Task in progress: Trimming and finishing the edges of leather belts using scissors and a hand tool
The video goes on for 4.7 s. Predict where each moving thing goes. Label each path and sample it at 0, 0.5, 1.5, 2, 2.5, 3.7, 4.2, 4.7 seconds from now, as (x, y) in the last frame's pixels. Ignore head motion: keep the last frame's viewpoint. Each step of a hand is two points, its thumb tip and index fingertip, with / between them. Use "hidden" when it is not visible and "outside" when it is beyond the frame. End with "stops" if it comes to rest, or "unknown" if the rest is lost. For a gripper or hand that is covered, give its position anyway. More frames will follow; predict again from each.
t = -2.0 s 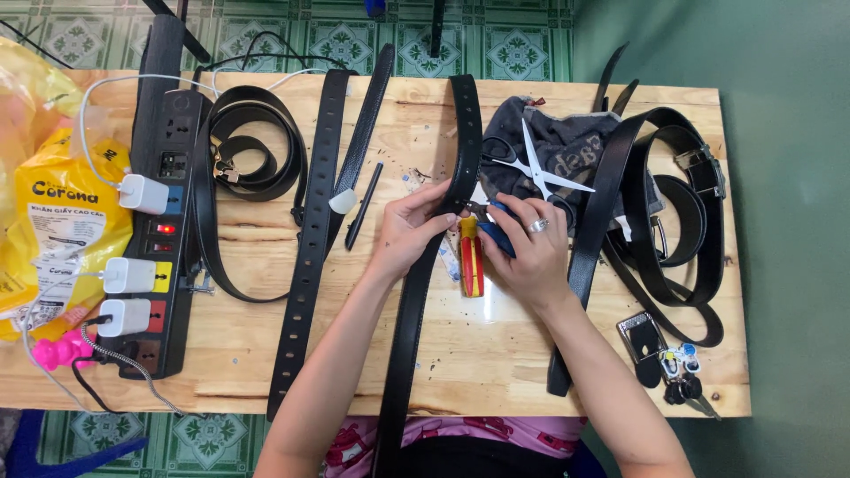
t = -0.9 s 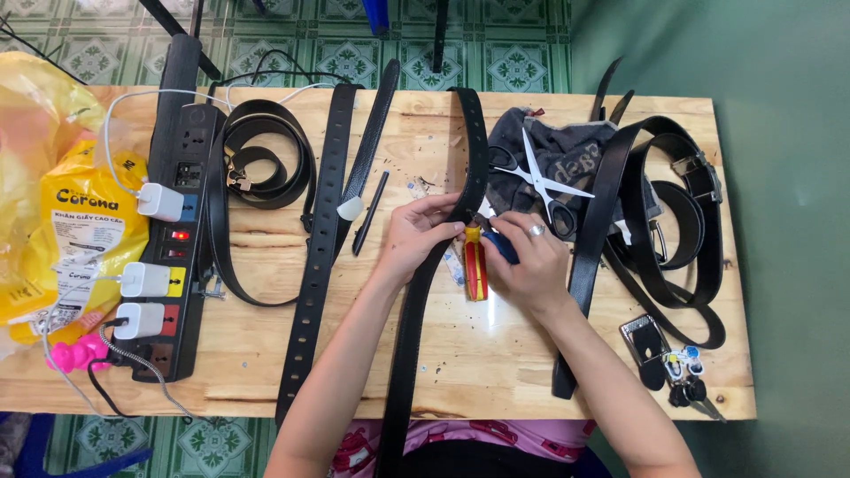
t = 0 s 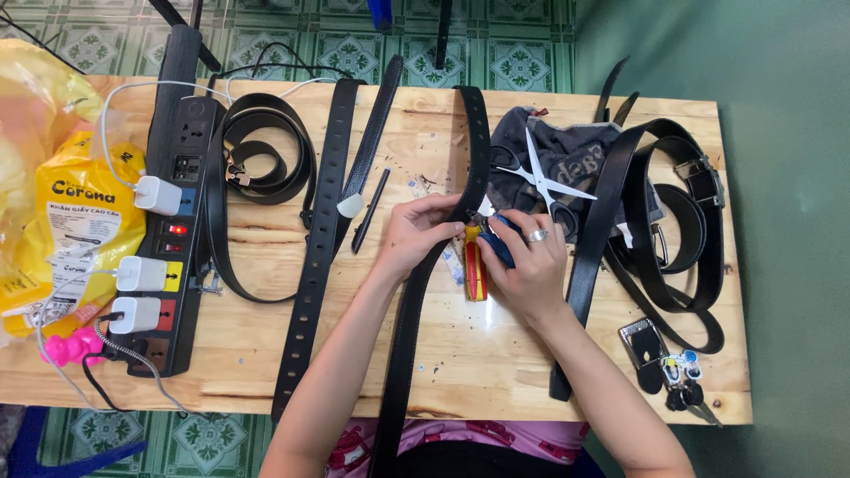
long black leather belt with holes: (420, 276) (421, 276) (423, 274) (436, 271) (437, 270) (435, 274) stops
left hand: (468, 228)/(464, 197) (466, 228)/(461, 191) (456, 207)/(446, 176) (463, 217)/(458, 183) (460, 217)/(456, 182) (465, 224)/(458, 182) (461, 221)/(452, 181) (457, 222)/(451, 182)

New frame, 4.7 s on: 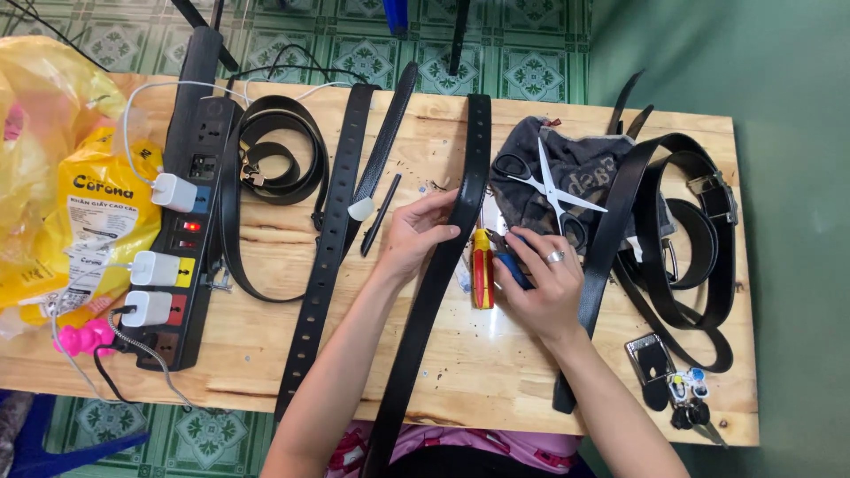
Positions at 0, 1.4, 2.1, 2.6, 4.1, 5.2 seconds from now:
blue-handled cutting pliers: (509, 259) (516, 255) (517, 265) (530, 259) (511, 261) (508, 267)
left hand: (466, 231)/(461, 191) (477, 250)/(486, 216) (468, 246)/(484, 221) (467, 244)/(471, 204) (456, 211)/(455, 199) (454, 213)/(455, 198)
right hand: (497, 254)/(507, 235) (501, 254)/(509, 236) (500, 260)/(504, 244) (519, 249)/(520, 234) (503, 256)/(503, 241) (497, 260)/(498, 245)

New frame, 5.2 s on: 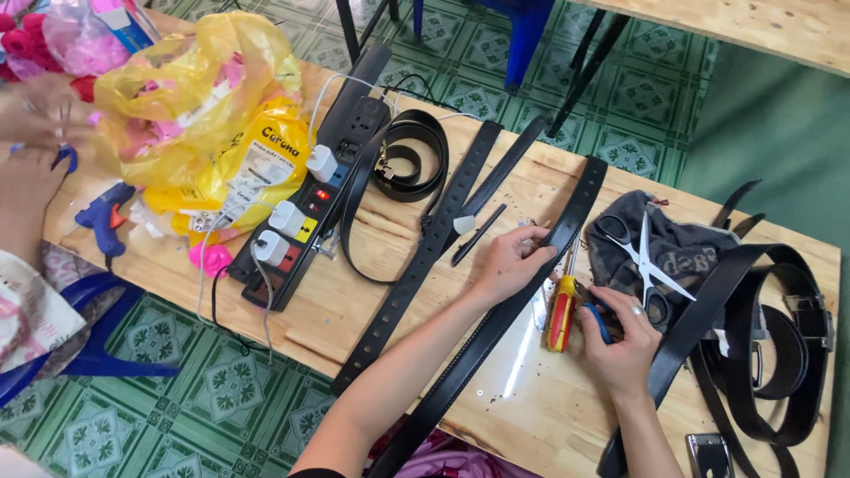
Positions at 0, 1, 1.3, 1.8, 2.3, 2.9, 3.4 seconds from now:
long black leather belt with holes: (507, 309) (506, 310) (506, 310) (506, 317) (517, 317) (533, 315) (529, 312)
blue-handled cutting pliers: (596, 315) (597, 315) (597, 315) (609, 312) (613, 314) (621, 305) (620, 304)
left hand: (555, 251)/(557, 239) (555, 250)/(556, 238) (556, 250)/(557, 238) (561, 262)/(564, 248) (568, 276)/(573, 251) (584, 290)/(586, 264) (577, 276)/(576, 253)
right hand: (587, 305)/(592, 292) (587, 306)/(591, 291) (586, 306)/(590, 291) (595, 300)/(607, 287) (598, 301)/(610, 285) (603, 299)/(611, 284) (608, 299)/(615, 283)

